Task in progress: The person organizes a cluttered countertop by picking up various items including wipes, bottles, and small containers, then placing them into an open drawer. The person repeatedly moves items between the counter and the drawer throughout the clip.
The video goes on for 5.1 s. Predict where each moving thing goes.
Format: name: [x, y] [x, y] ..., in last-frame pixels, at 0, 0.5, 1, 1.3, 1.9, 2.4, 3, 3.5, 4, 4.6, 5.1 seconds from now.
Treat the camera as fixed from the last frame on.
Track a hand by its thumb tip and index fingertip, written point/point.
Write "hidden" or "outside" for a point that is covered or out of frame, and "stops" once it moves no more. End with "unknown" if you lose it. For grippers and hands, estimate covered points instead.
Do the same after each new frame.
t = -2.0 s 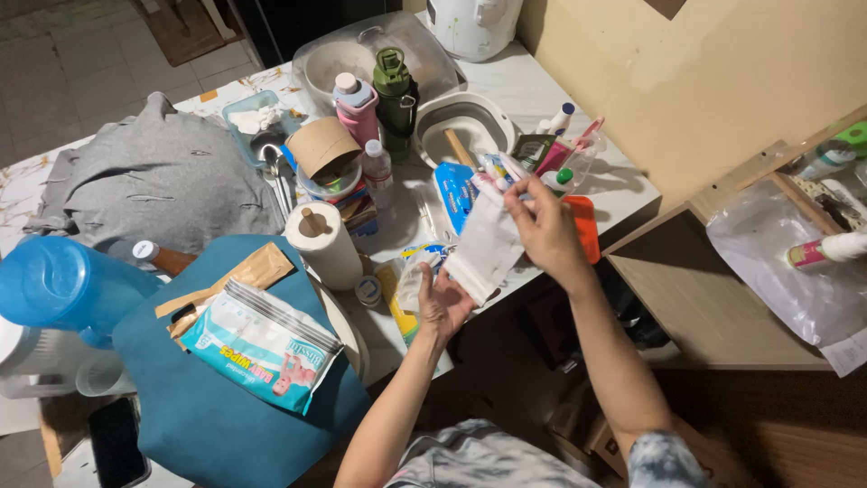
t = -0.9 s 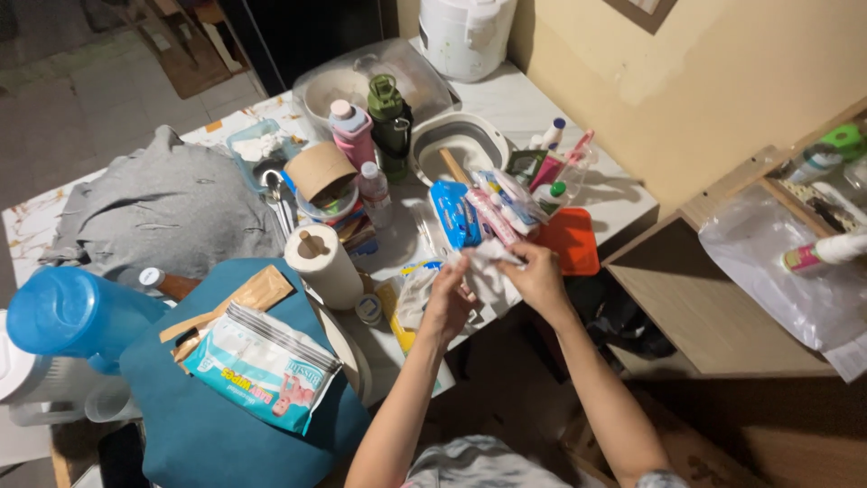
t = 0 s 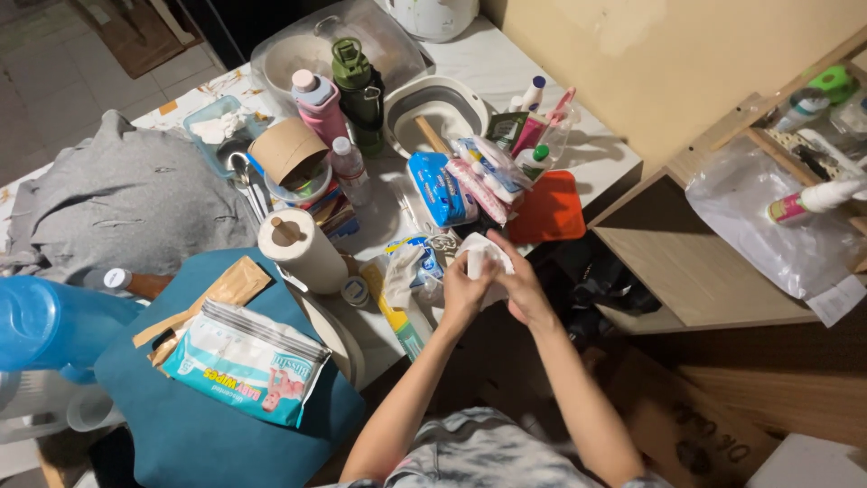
white wet wipe: [485, 258] [501, 284] [562, 288] [669, 251] hidden hidden hidden hidden hidden hidden [667, 251]
small white block: hidden hidden [434, 230] [514, 229] [521, 221] [526, 215] stops
left hand: [495, 264]/[490, 260] [482, 286]/[468, 268] [448, 235]/[441, 229] [523, 239]/[519, 210] [548, 203]/[552, 177] [602, 219]/[614, 188] [620, 219]/[621, 204] [619, 219]/[629, 199] [618, 223]/[627, 205] [625, 227]/[633, 214] [628, 220]/[625, 220]
right hand: [490, 267]/[489, 240] [518, 272]/[516, 257] [569, 288]/[568, 270] [676, 262]/[696, 244] [647, 224]/[648, 213] [666, 198]/[671, 188] [620, 239]/[622, 226] [634, 225]/[637, 225] [681, 241]/[696, 234] [747, 262]/[759, 256] [651, 264]/[653, 255]

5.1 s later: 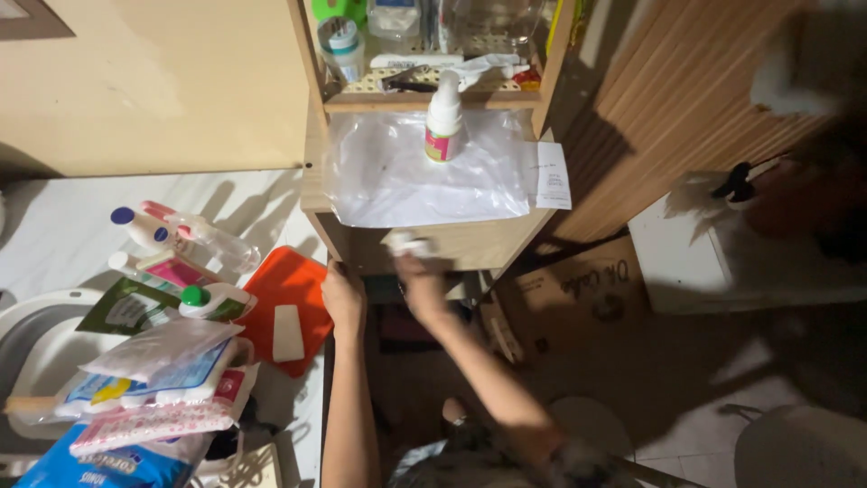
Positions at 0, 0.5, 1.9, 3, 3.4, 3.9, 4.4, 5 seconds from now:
white wet wipe: [410, 245] hidden [478, 232] [386, 242] [481, 247] [478, 244] hidden hidden
left hand: [349, 265]/[349, 265] [345, 267]/[343, 268] [349, 265]/[347, 263] [350, 273]/[350, 267] [370, 276]/[342, 255] [359, 270]/[339, 255] [354, 272]/[339, 254] [367, 274]/[338, 242]
right hand: [413, 269]/[406, 260] [392, 200]/[380, 188] [472, 237]/[464, 215] [383, 274]/[376, 270] [487, 277]/[471, 249] [482, 270]/[467, 241] [380, 232]/[364, 212] [468, 186]/[459, 166]

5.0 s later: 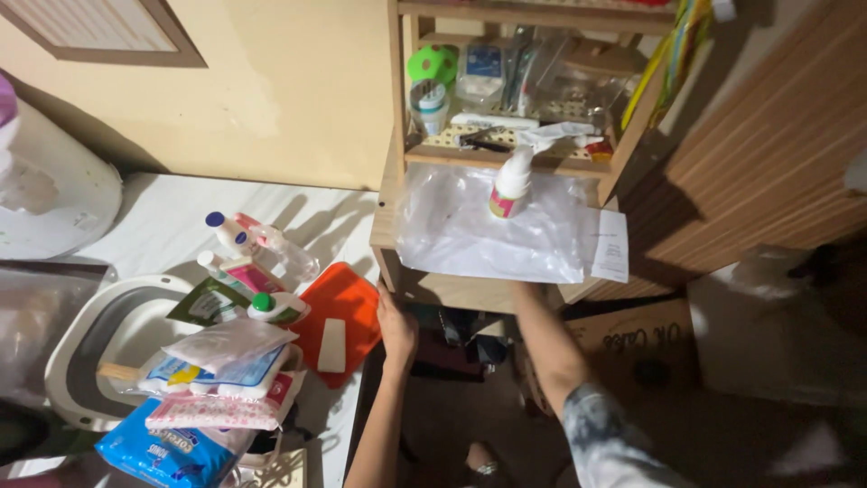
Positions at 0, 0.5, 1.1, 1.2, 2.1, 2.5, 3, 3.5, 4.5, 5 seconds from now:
white wet wipe: hidden [467, 329] outside outside outside stops
blue and white liner pack: [173, 447] [173, 447] [173, 447] [173, 447] [158, 469] [156, 469] outside [402, 406] [398, 324] [396, 295]
pink patterned pack: [221, 411] [221, 411] [221, 411] [221, 411] [192, 410] [187, 440] [202, 457] [420, 485] [419, 278] [421, 279]
left hand: [401, 312]/[379, 279] [414, 368]/[415, 352] outside outside outside outside/[151, 483] outside [376, 467]/[370, 421] [414, 306]/[399, 287] [345, 413]/[347, 400]
right hand: [507, 237]/[500, 218] [476, 342]/[462, 328] outside outside [211, 430]/[190, 404] [218, 463]/[209, 447] [224, 473]/[241, 438] [404, 462]/[410, 428] [399, 295]/[412, 256] [305, 412]/[284, 383]

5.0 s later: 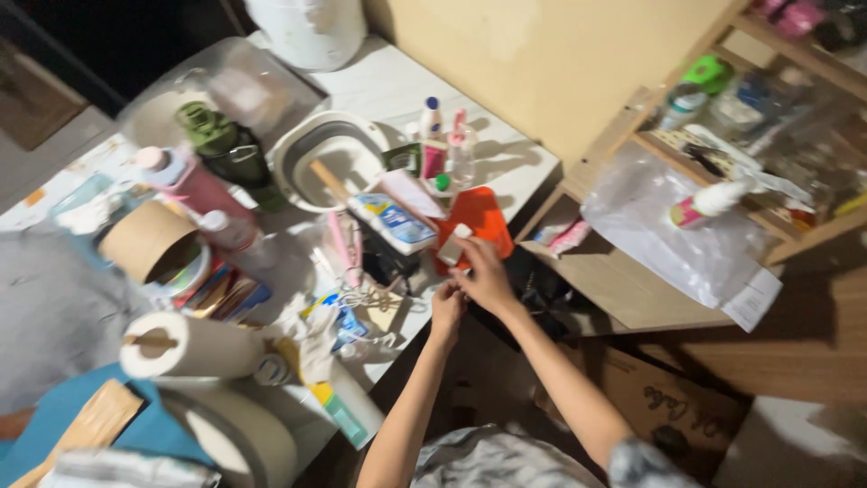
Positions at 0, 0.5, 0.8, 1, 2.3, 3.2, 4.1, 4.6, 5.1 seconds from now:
white wipes pack with blue label: [393, 222] [467, 236] [637, 301] [611, 264] [598, 244] stops
pale pink plastic packet: [412, 195] [412, 195] [412, 195] [412, 195] [418, 207] [485, 264] [296, 379] [334, 408] [322, 388]
blue and yellow wipes pack: [343, 317] [343, 317] [343, 317] [343, 317] [343, 317] [343, 317] [343, 317] [344, 319] [309, 237]
left hand: [463, 291]/[468, 284] [450, 285]/[453, 282] [517, 288]/[522, 287] [543, 290]/[547, 289] [435, 305]/[438, 301] [452, 272]/[459, 264] [306, 395]/[288, 399] [322, 420]/[312, 418] [302, 404]/[299, 389]
right hand: [457, 269]/[460, 240] [500, 263]/[497, 263] [644, 337]/[646, 331] [615, 263]/[632, 259] [431, 223]/[448, 213] [513, 282]/[523, 274] [340, 302]/[325, 302] [331, 304]/[327, 290] [294, 251]/[304, 202]

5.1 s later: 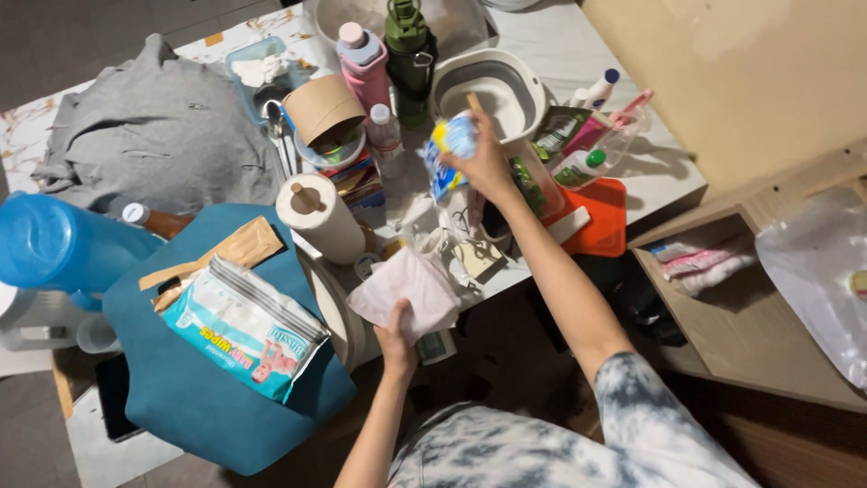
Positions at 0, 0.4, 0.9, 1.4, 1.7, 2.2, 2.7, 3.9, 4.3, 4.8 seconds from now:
pale pink plastic packet: [405, 294] [417, 223] [311, 234] [340, 232] [526, 248] [692, 316] [693, 319] [724, 340] [729, 345] [772, 369]
blue and yellow wipes pack: [451, 152] [446, 188] [283, 187] [293, 170] [501, 182] [693, 268] [690, 277] [709, 297] [753, 315] [723, 315]
green and yellow spray can: [433, 343] [433, 343] [401, 313] [445, 318] [605, 380] [804, 381] [798, 328] hidden hidden hidden
left hand: [401, 300]/[396, 286] [398, 227]/[402, 211] [321, 247]/[303, 236] [348, 252]/[336, 233] [500, 253]/[492, 238] [664, 302]/[659, 297] [681, 308]/[677, 297] [712, 331]/[716, 306] [721, 324]/[727, 309] [721, 311]/[730, 308]
right hand: [442, 159]/[470, 115] [462, 249]/[496, 200] [404, 357]/[431, 310] [490, 345]/[455, 340] [627, 429]/[578, 400] [762, 383]/[756, 381] [749, 329]/[815, 322] [785, 309]/[813, 317] [728, 351]/[761, 356] [782, 378]/[787, 369]

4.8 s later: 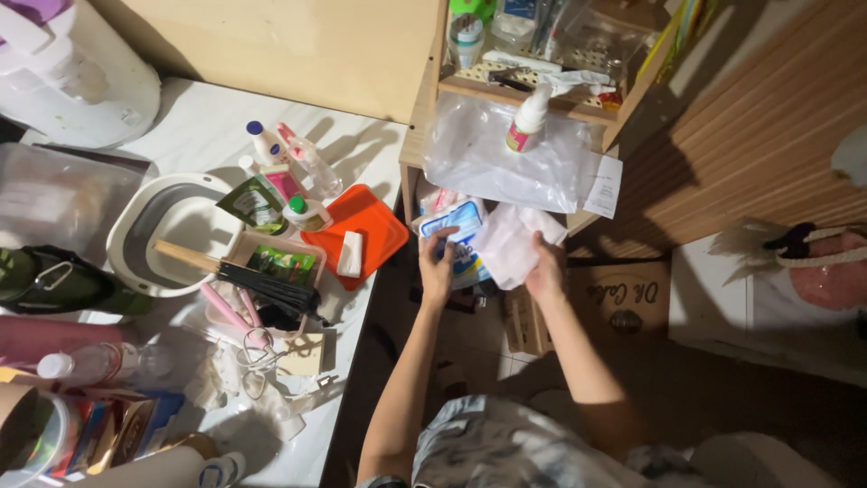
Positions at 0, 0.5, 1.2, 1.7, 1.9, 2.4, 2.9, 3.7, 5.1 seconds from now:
pale pink plastic packet: [518, 244] [520, 235] [496, 208] [494, 228] [488, 228] hidden hidden [429, 204] hidden
blue and yellow wipes pack: [458, 241] [492, 215] [469, 203] [461, 199] [461, 199] [461, 199] [461, 199] hidden hidden
dark green pouch: [251, 205] [251, 205] [251, 205] [251, 205] [251, 205] [251, 205] [251, 205] [251, 205] [196, 330]
left hand: [452, 242]/[455, 233] [495, 223]/[492, 184] [470, 212]/[462, 187] [479, 248]/[476, 223] [466, 245]/[466, 223] [431, 226]/[434, 215] [423, 202]/[438, 194] [344, 292]/[350, 292] [190, 338]/[153, 344]
right hand: [534, 238]/[535, 226] [525, 204]/[515, 199] [512, 164]/[495, 168] [530, 211]/[514, 208] [522, 217]/[505, 211] [465, 151]/[464, 143] [478, 154]/[459, 155] [376, 250]/[376, 251] [267, 191]/[265, 188]

